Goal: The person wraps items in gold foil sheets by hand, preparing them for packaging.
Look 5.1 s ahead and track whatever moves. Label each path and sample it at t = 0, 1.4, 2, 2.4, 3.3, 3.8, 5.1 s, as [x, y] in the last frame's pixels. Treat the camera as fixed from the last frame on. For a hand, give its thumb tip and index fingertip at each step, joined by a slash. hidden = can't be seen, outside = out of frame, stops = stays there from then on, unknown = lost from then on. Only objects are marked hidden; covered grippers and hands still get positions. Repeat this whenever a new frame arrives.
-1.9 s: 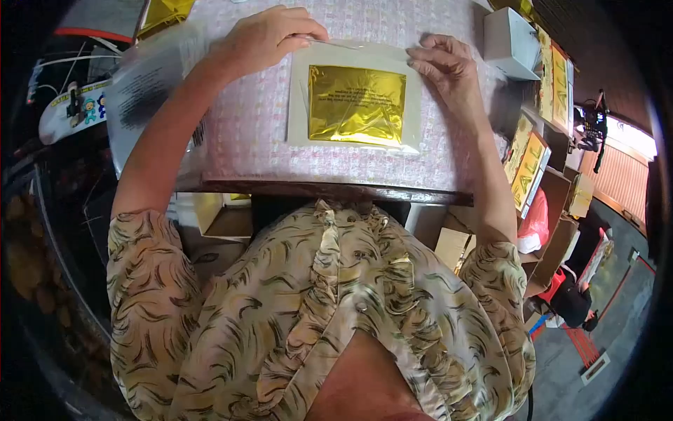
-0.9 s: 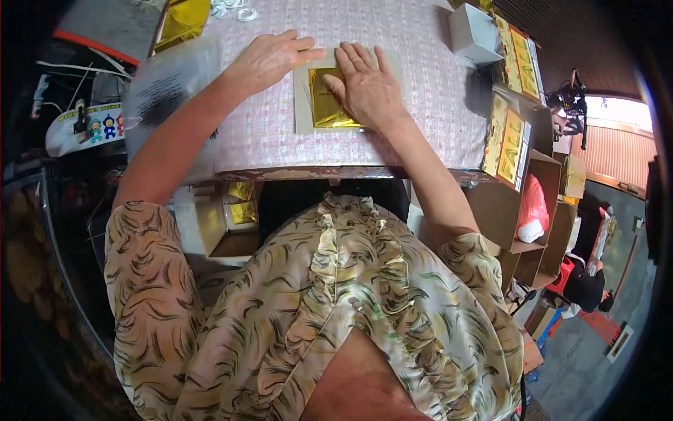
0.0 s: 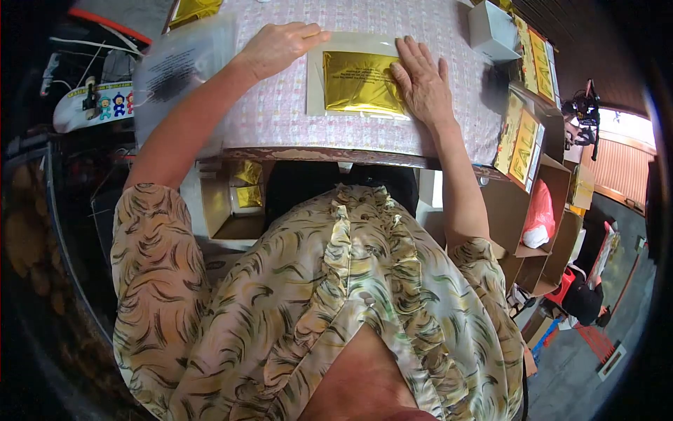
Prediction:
clear bag with folded gold foil: [362, 80] [360, 80] [356, 80] [358, 81] [358, 83] [364, 83] [234, 188]
left hand: [298, 41]/[329, 32] [297, 47]/[319, 32] [289, 49]/[317, 32] [286, 48]/[314, 32] [298, 54]/[311, 33] [346, 44]/[333, 34] [255, 211]/[251, 208]
right hand: [393, 67]/[401, 39] [310, 72]/[333, 32] [376, 65]/[381, 37] [399, 74]/[402, 46] [397, 77]/[405, 47] [427, 69]/[437, 49] [422, 106]/[413, 102]

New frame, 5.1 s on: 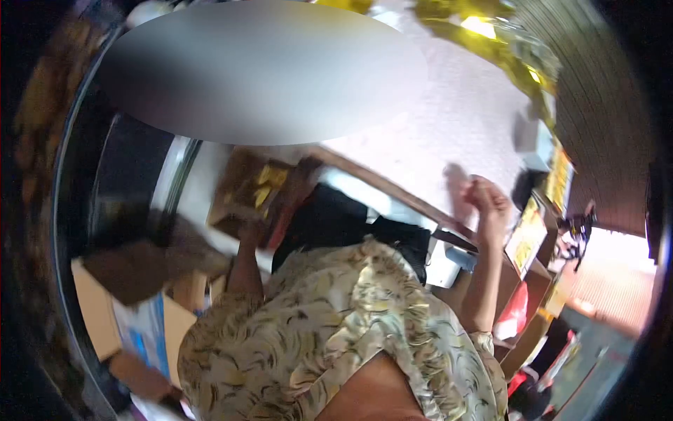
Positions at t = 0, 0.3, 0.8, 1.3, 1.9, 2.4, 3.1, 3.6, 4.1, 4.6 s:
gold foil letter A balloon: hidden hidden [474, 30] [455, 28] [462, 24] [524, 31] [550, 64] [455, 138] [446, 127] [449, 113]
left hand: [263, 223]/[258, 218] [221, 199]/[216, 198] [426, 26]/[425, 22] [435, 32]/[434, 28] [470, 13]/[468, 7] [473, 54]/[475, 32] [472, 28]/[470, 47] [436, 72]/[428, 68] [409, 60]/[402, 51] [385, 32]/[390, 11]
right hand: [480, 184]/[472, 178] [483, 181]/[476, 177] [478, 92]/[476, 77] [460, 47]/[457, 40] [465, 13]/[467, 23] outside/[558, 1] [542, 80]/[538, 74] [483, 174]/[482, 137] [464, 138]/[480, 117] [431, 137]/[450, 112]

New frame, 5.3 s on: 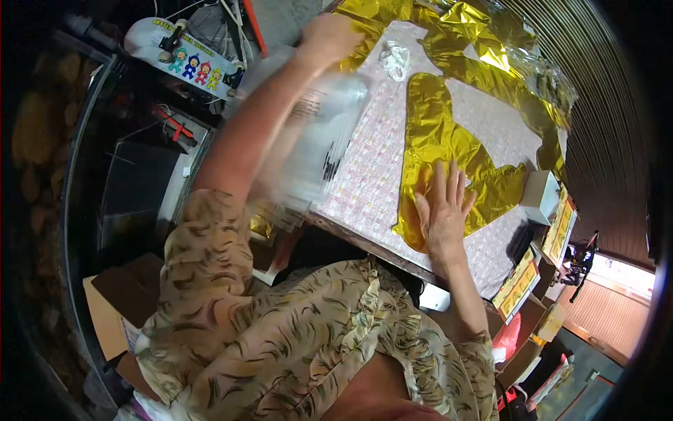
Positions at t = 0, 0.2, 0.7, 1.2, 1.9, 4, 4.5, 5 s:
gold foil letter A balloon: [447, 163] [451, 166] [451, 166] [451, 166] [451, 166] [451, 166] [451, 166] [445, 184]
gold foil letter balloon: [368, 23] [353, 31] [348, 27] [334, 34] [329, 43] [368, 3] [445, 46] [529, 128]
left hand: [369, 41]/[352, 29] [339, 41]/[307, 35] [327, 21]/[310, 15] [311, 48]/[308, 28] [324, 32]/[322, 34] [372, 18]/[374, 16] unknown
right hand: [419, 192]/[439, 163] [396, 122]/[407, 88] [366, 79]/[372, 60] [343, 49]/[339, 38] [329, 33]/[337, 39] outside unknown

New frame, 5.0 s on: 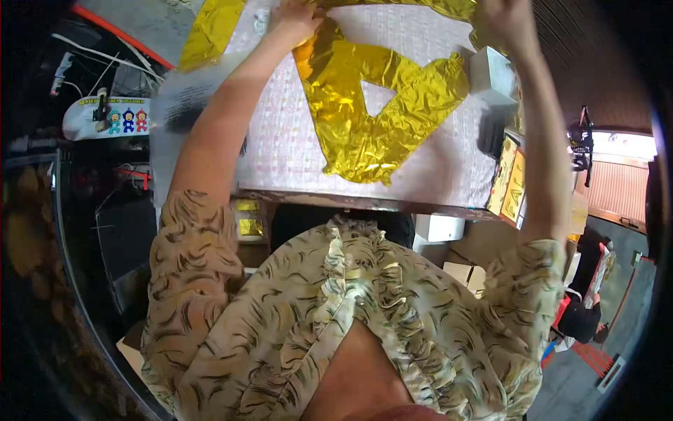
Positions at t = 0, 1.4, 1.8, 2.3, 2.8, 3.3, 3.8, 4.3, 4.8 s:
gold foil letter A balloon: [366, 105] [311, 55] stops
gold foil letter balloon: [421, 5] [385, 102] [380, 108] [385, 93] [389, 83] [378, 94] stops
left hand: [318, 16]/[314, 5] [338, 68]/[332, 47] [337, 69]/[332, 48] [367, 103]/[372, 77] [379, 123]/[376, 88] [361, 114]/[351, 76] [376, 146]/[363, 95] [376, 150]/[364, 98] [376, 152]/[366, 99]
right hand: outside [376, 141]/[376, 110] [374, 151]/[372, 120] [374, 149]/[373, 118] [383, 125]/[388, 91] [379, 67]/[385, 45] [378, 69]/[385, 45] [359, 66]/[363, 40] [370, 35]/[374, 13]

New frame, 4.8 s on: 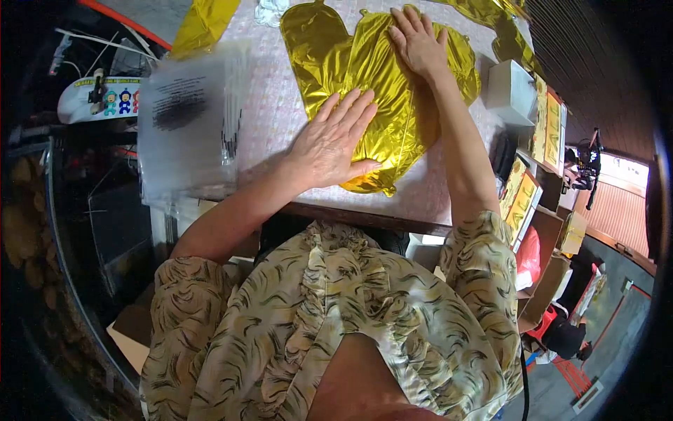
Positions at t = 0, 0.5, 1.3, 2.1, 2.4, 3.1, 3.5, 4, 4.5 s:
gold foil letter balloon: hidden hidden [535, 47] [521, 46] [520, 45] [545, 70] [529, 48] [504, 18] [509, 20]
left hand: [377, 164]/[372, 104] [378, 165]/[373, 104] [420, 114]/[430, 88] [556, 90]/[556, 84] [555, 89]/[554, 80] [556, 73]/[548, 61] [538, 2]/[535, 2] outside unknown
right hand: [385, 30]/[392, 7] [363, 33]/[365, 7] [529, 76]/[541, 65] [566, 86]/[566, 91] [572, 86]/[570, 88] [575, 76]/[569, 85] [565, 96]/[568, 101] [523, 49]/[521, 39] unknown

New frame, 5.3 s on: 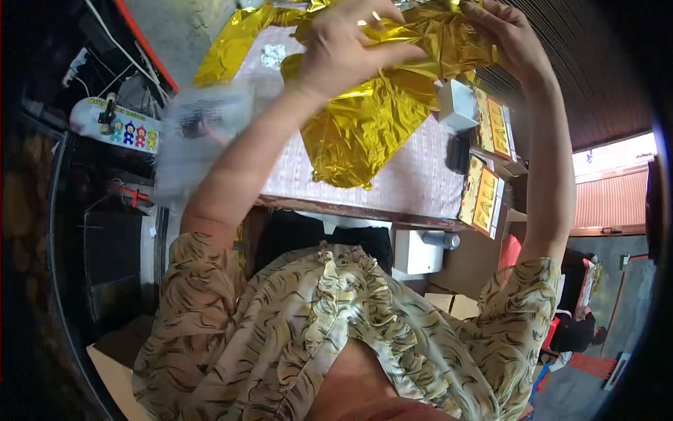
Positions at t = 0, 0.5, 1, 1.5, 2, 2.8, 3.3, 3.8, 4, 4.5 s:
gold foil letter balloon: [431, 37] [424, 64] [418, 84] [364, 117] [357, 136] [357, 120] [357, 122] stops

